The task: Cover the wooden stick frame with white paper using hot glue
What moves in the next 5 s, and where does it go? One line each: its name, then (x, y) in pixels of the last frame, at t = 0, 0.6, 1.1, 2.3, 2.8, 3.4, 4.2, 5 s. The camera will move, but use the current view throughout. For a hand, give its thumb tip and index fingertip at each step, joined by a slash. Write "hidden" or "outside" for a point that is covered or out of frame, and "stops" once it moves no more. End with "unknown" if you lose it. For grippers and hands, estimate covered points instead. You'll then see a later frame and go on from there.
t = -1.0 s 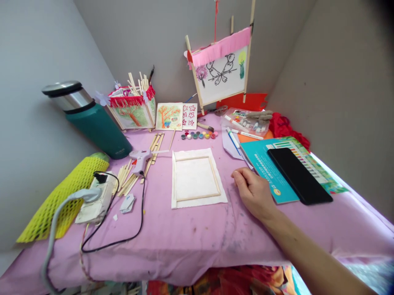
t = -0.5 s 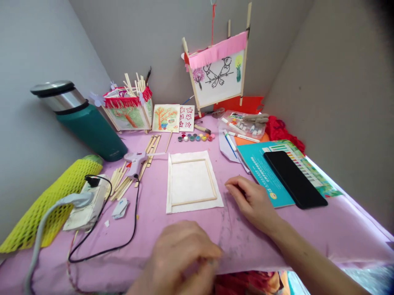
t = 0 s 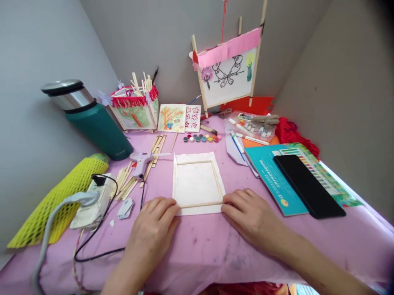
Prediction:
left hand: (176, 214)/(181, 210) (187, 209)/(191, 211) (184, 205)/(189, 209) (173, 210)/(181, 202) (179, 217)/(174, 210) (169, 211)/(175, 209) (167, 208)/(176, 210) (170, 203)/(172, 207)
right hand: (228, 211)/(224, 214) (225, 202)/(223, 206) (210, 199)/(212, 204) (194, 200)/(197, 205) stops

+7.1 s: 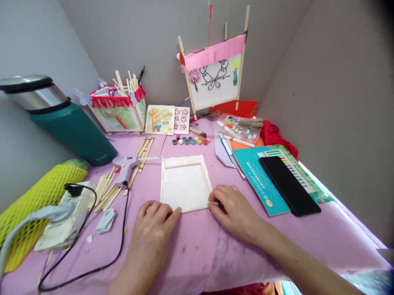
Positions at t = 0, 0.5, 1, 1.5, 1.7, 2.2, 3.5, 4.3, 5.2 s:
lilac hot glue gun: (126, 167) (126, 167) (126, 167) (126, 167) (126, 167) (123, 165) (225, 223) (192, 225) (182, 220)
left hand: (164, 218)/(181, 211) (166, 218)/(183, 210) (164, 217)/(183, 210) (149, 216)/(166, 203) (125, 198)/(132, 185) (130, 174)/(122, 174) (157, 230)/(157, 217) (159, 235)/(168, 224) (159, 239)/(168, 227)
right hand: (212, 203)/(213, 208) (211, 197)/(210, 198) (202, 212)/(199, 214) (204, 208)/(201, 214) (204, 208)/(200, 213) (211, 209)/(201, 204) (212, 224)/(203, 224) (182, 230)/(177, 250) (177, 219)/(170, 252)

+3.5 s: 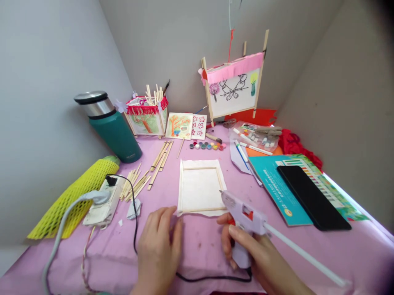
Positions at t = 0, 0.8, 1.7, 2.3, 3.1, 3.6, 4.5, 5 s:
lilac hot glue gun: (242, 221) (210, 218) (201, 213) (200, 213) (208, 215) (218, 215) (246, 221) (257, 222)
left hand: (178, 222)/(178, 209) (178, 227)/(187, 219) (179, 230)/(187, 221) (178, 229)/(187, 220) (180, 229)/(188, 221) (180, 229)/(188, 221) (179, 232)/(187, 224) (180, 234)/(186, 225)
right hand: (229, 221)/(220, 221) (202, 222)/(196, 240) (196, 213)/(190, 241) (195, 212)/(190, 241) (202, 212)/(197, 242) (213, 212)/(208, 241) (238, 216)/(232, 241) (249, 215)/(244, 240)

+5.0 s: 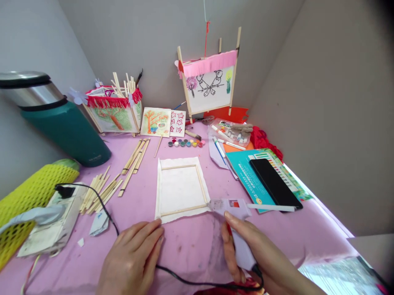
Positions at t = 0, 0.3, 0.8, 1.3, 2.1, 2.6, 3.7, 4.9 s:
lilac hot glue gun: (234, 217) (235, 218) (242, 220) (236, 218) (191, 157) (143, 144) stops
left hand: (158, 242)/(165, 230) (159, 242)/(165, 231) (159, 242)/(166, 231) (158, 242)/(165, 231) (162, 259)/(170, 241) (103, 193)/(109, 190) (165, 221)/(167, 222) (171, 213)/(172, 216)
right hand: (227, 211)/(223, 237) (228, 211)/(225, 238) (231, 214)/(228, 243) (227, 212)/(222, 238) (189, 148)/(181, 167) (132, 134)/(139, 143) (204, 212)/(201, 216) (190, 207)/(192, 211)

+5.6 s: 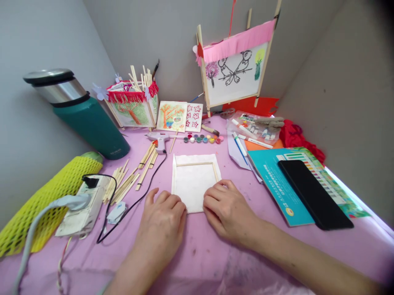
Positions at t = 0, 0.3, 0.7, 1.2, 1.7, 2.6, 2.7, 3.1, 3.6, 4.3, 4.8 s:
left hand: (181, 209)/(186, 216) (181, 207)/(185, 216) (181, 206)/(184, 212) (168, 223)/(169, 222) (168, 215)/(173, 217) (170, 209)/(171, 214) (170, 208)/(170, 213) (171, 203)/(172, 208) (196, 219)/(206, 214) (221, 223)/(224, 211) (221, 221)/(224, 209)
right hand: (206, 207)/(209, 213) (205, 203)/(204, 207) (192, 210)/(192, 214) (191, 209)/(191, 212) (191, 213)/(184, 214) (183, 207)/(183, 206) (181, 206)/(183, 204) (188, 205)/(186, 206) (232, 209)/(235, 208) (230, 202)/(232, 206) (234, 196)/(232, 201)

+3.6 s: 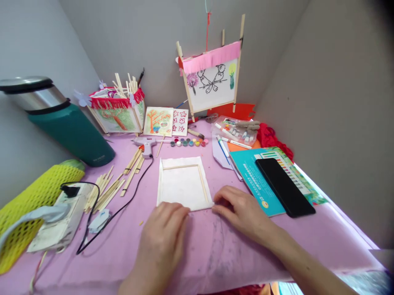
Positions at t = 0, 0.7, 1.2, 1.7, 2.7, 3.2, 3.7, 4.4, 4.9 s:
white paper with wooden stick frame: (183, 184) (182, 185) (183, 185) (176, 186) (177, 188) (178, 188) (180, 189) (183, 194) (185, 191)
left hand: (179, 219)/(189, 212) (205, 220)/(208, 209) (205, 219)/(208, 208) (183, 220)/(195, 210) (168, 207)/(175, 206) (174, 221)/(184, 218) (181, 221)/(191, 214) (159, 167)/(162, 165) (160, 165)/(159, 158)
right hand: (215, 206)/(217, 206) (213, 201)/(215, 204) (216, 194)/(215, 199) (210, 201)/(207, 204) (205, 210)/(200, 214) (198, 213)/(197, 220) (208, 214)/(204, 219) (202, 161)/(201, 163) (208, 166)/(204, 163)

